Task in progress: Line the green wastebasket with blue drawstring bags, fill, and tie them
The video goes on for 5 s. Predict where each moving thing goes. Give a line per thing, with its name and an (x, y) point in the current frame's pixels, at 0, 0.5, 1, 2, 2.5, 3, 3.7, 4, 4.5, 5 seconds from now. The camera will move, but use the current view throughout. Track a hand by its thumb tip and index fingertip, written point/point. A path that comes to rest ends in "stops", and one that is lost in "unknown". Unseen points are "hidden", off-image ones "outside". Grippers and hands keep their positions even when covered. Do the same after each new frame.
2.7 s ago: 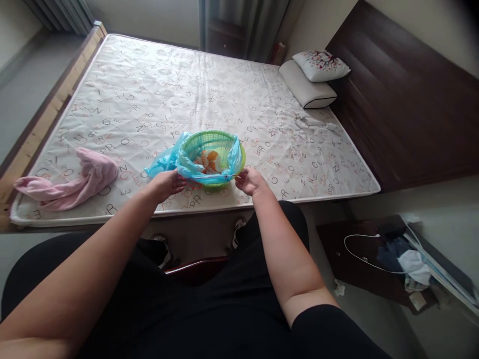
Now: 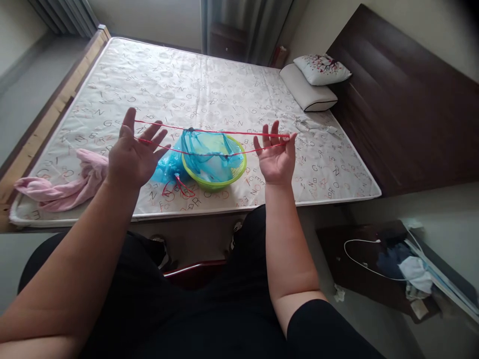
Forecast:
blue drawstring bag with orange scraps: (210, 157) (209, 167) (211, 174) (210, 177) (211, 174) (211, 171) stops
left hand: (132, 117)/(139, 110) (184, 127)/(194, 147) (203, 143)/(209, 167) (205, 151)/(203, 155) (207, 153)/(205, 153) (226, 181)/(225, 181) (226, 188)/(224, 189) (225, 180)/(223, 186) (205, 153)/(203, 163) (201, 150)/(199, 157)
right hand: (285, 124)/(268, 131) (221, 145)/(220, 123) (211, 158)/(209, 136) (200, 168)/(209, 167) (219, 145)/(223, 151) (232, 141)/(237, 148) (224, 144)/(234, 149) (229, 139)/(230, 146) (225, 146)/(228, 154) (211, 183)/(215, 189)

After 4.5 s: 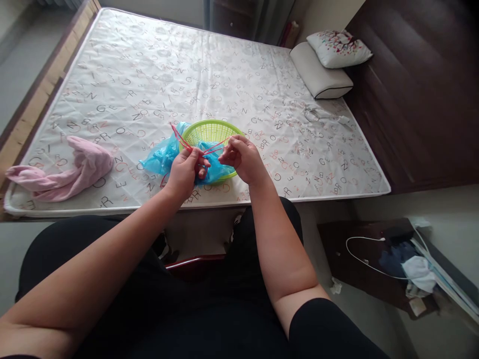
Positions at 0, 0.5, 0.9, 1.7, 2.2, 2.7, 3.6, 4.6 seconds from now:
blue drawstring bag with orange scraps: (210, 165) (207, 163) (208, 166) (206, 168) (209, 169) (210, 168) (210, 159) (226, 151)
left hand: (204, 143)/(201, 155) (199, 140)/(197, 147) (210, 150)/(207, 161) (205, 158)/(209, 162) (208, 161)/(211, 165) (208, 163)/(212, 164) (195, 153)/(187, 166) unknown
right hand: (225, 135)/(229, 145) (210, 177)/(214, 184) (211, 155)/(211, 144) (209, 149)/(214, 157) (206, 161)/(205, 147) (208, 146)/(212, 153) (268, 133)/(261, 146) (254, 129)/(247, 135)

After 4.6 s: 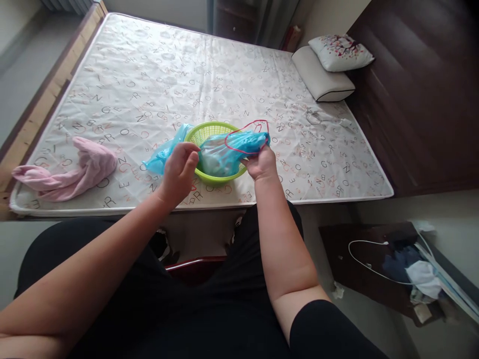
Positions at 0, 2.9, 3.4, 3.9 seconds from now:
blue drawstring bag with orange scraps: (228, 153) (127, 161) stops
pink towel: (73, 173) hidden hidden (212, 154)
right hand: (256, 132)/(250, 137) (205, 169)/(204, 173) (201, 153)/(204, 137) (235, 145)/(235, 141)

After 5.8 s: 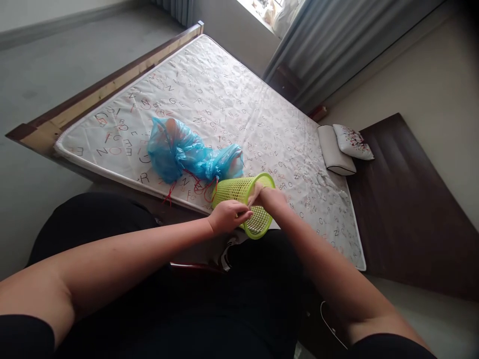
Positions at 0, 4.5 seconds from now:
green plastic wastebasket: (243, 202) (294, 201)
left hand: (251, 213)/(246, 218) (187, 163)/(182, 154)
right hand: (253, 200)/(256, 198) (210, 215)/(206, 208)

